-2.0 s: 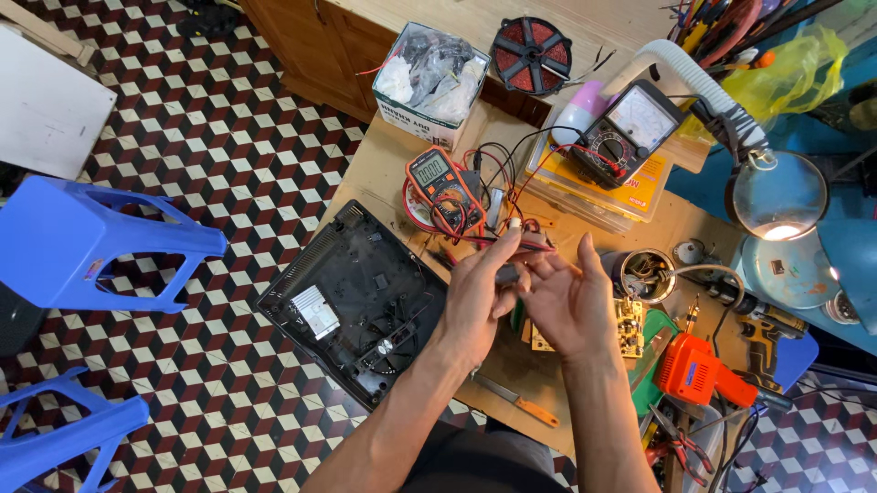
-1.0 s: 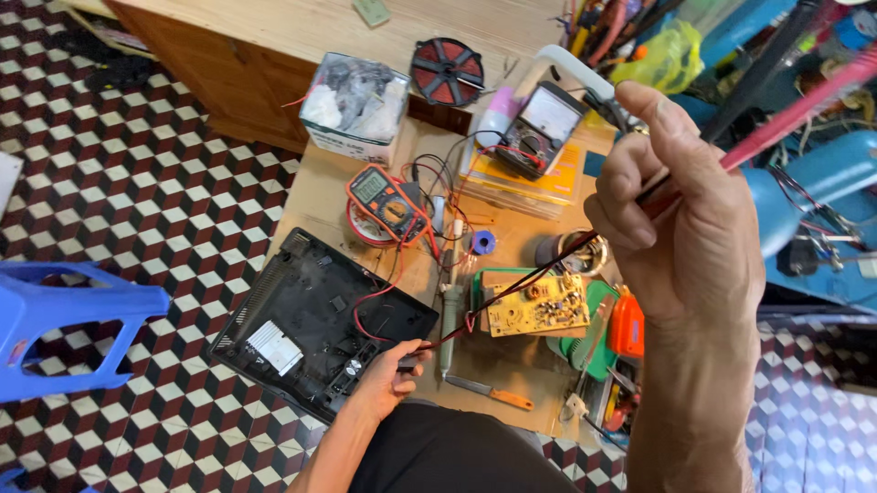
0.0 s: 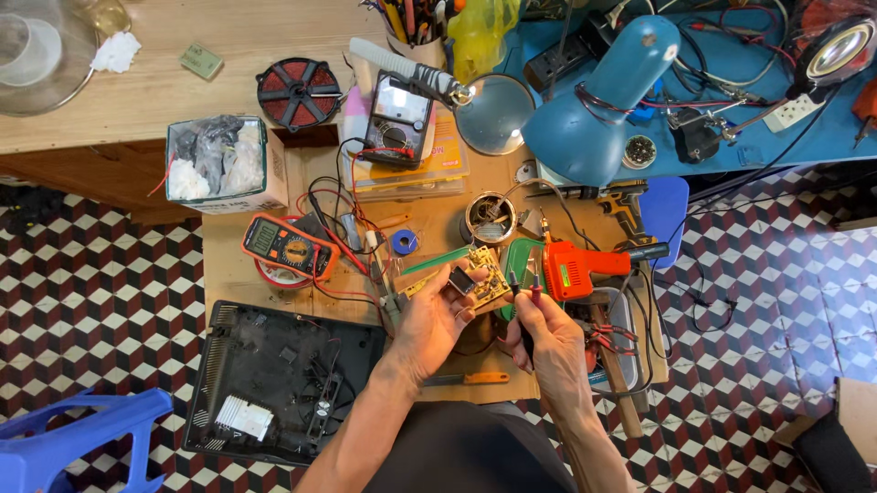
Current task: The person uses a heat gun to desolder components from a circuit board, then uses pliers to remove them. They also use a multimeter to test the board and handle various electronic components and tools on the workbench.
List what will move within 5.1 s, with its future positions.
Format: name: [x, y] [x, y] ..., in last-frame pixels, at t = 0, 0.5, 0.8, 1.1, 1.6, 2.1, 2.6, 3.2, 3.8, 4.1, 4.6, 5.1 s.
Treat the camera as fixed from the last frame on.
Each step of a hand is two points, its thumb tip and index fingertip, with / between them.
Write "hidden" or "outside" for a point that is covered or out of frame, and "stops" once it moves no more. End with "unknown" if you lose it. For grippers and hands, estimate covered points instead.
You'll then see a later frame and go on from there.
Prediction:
small black box capacitor: [460, 281] [473, 261] [480, 259] [479, 260] [479, 262] [478, 262] [454, 257] [456, 263] [457, 265] [460, 265] [455, 269] [450, 274]
red multimeter probe: [536, 301] [526, 283] [518, 286] [517, 286] [517, 286] [514, 287] [543, 277] [485, 295] [485, 297] [497, 311] [495, 311] [489, 315]
black multimeter probe: [521, 312] [511, 298] [504, 301] [507, 304] [507, 305] [507, 306] [491, 292] hidden hidden hidden hidden hidden
left hand: [445, 265]/[464, 262] [463, 264]/[476, 253] [468, 266]/[476, 247] [469, 264]/[477, 247] [467, 268]/[476, 248] [466, 269]/[473, 253] [448, 264]/[454, 249] [454, 273]/[455, 252] [455, 276]/[457, 253] [459, 277]/[460, 257] [453, 282]/[457, 260] [447, 285]/[451, 264]
right hand: [527, 300]/[507, 303] [513, 284]/[501, 283] [506, 286]/[493, 287] [507, 286]/[493, 286] [508, 287]/[496, 286] [505, 288]/[493, 291] [529, 276]/[529, 253] [476, 281]/[463, 268] [479, 283]/[469, 274] [486, 282]/[476, 272] [482, 285]/[473, 274] [475, 287]/[466, 277]

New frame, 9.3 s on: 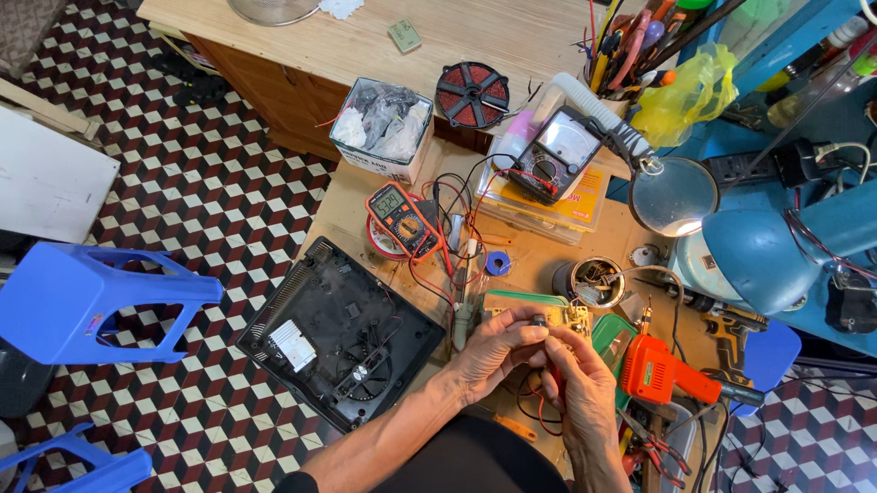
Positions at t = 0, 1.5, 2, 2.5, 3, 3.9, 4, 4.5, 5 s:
small black box capacitor: [539, 320] [619, 313] [542, 263] [495, 310] [511, 322] [507, 322] [512, 324] [545, 321] [561, 326]
yellow and green circuit board: [539, 329] [539, 329] [539, 329] [549, 332] [546, 333] [546, 337] [552, 339] [582, 342] [584, 348]
red multimeter probe: [555, 374] [527, 429] stops
left hand: [533, 330]/[539, 316] [624, 328]/[627, 299] [548, 279]/[540, 255] [506, 322]/[504, 294] [512, 336]/[517, 309] [507, 340]/[514, 309] [514, 341]/[521, 309] [555, 346]/[559, 297] [562, 340]/[558, 316]
right hand: [554, 342]/[548, 331] [635, 324]/[622, 313] [638, 334]/[624, 325] [593, 355]/[593, 348] [586, 346]/[590, 343] [592, 355]/[581, 358] [599, 352]/[588, 355] [628, 362]/[612, 356] [622, 388]/[615, 376]

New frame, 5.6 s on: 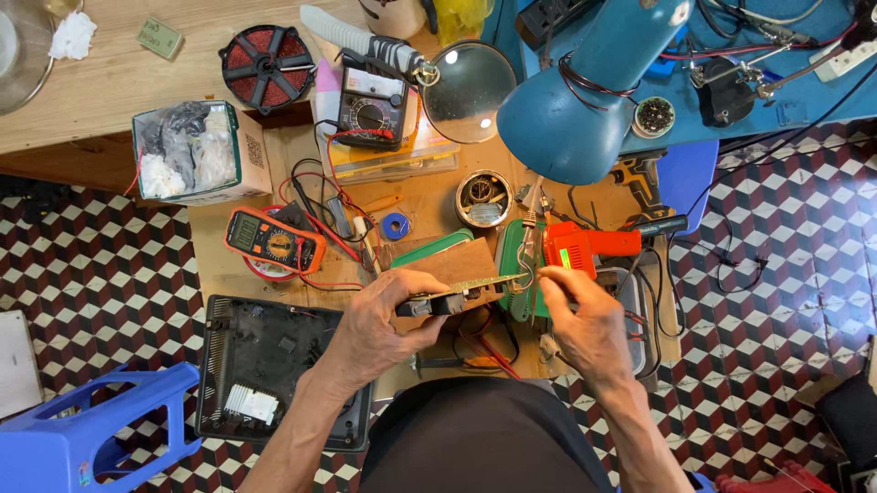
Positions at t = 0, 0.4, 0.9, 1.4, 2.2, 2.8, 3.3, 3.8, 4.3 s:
small black box capacitor: [447, 304] [469, 312] [485, 252] [484, 235] [471, 227] hidden hidden hidden hidden
yellow and green circuit board: [463, 292] [473, 305] [486, 269] [491, 250] [480, 244] [463, 244] [470, 240] [480, 246] [482, 251]
left hand: [442, 319]/[438, 288] [459, 326]/[465, 280] [477, 266]/[454, 200] [473, 249]/[465, 227] [466, 242]/[460, 219] [453, 250]/[446, 232] [447, 234]/[452, 210] [459, 239]/[464, 213] [461, 240]/[457, 220]
right hand: [543, 285]/[541, 269] [482, 327]/[467, 304] [484, 300]/[479, 299] [491, 274]/[487, 263] [485, 271]/[484, 244] [465, 276]/[479, 236] [495, 280]/[501, 256] [486, 239]/[500, 217] [487, 241]/[493, 217]

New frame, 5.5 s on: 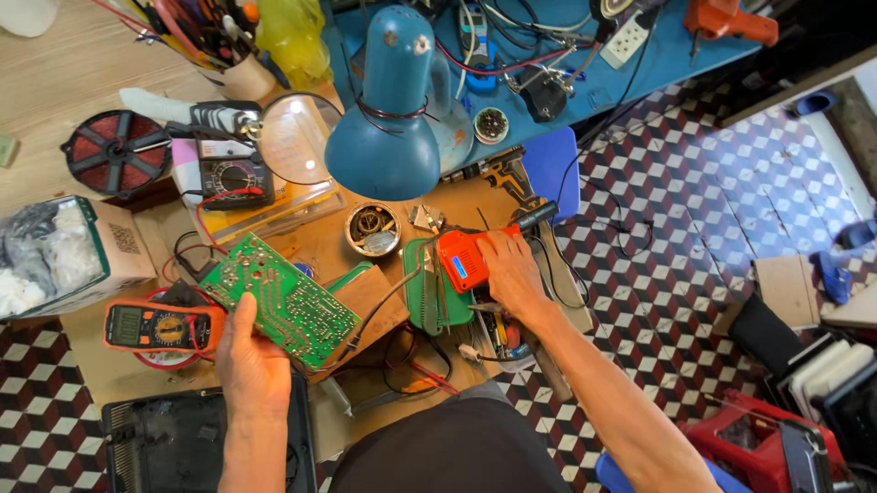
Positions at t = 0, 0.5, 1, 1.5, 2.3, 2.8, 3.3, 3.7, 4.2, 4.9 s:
yellow and green circuit board: [281, 304] [263, 303] [271, 295] [386, 315] [384, 311] [382, 309] [394, 301] [398, 297] stops
orange-red soldering gun: [465, 259] [460, 277] [596, 221] [551, 157] [552, 154] [553, 154] [566, 175] [482, 290] stops
left hand: [245, 300]/[244, 284] [226, 313]/[226, 296] [230, 303]/[237, 283] [351, 304]/[361, 288] [349, 300]/[358, 285] [349, 299]/[358, 283] [364, 291]/[373, 276] [369, 285]/[379, 268] stops
right hand: [493, 268]/[480, 239] [483, 259]/[459, 242] [551, 253]/[549, 259] [513, 179]/[518, 180] [513, 175]/[517, 178] [514, 174]/[517, 176] [524, 207]/[528, 204] [456, 320]/[457, 317] stops

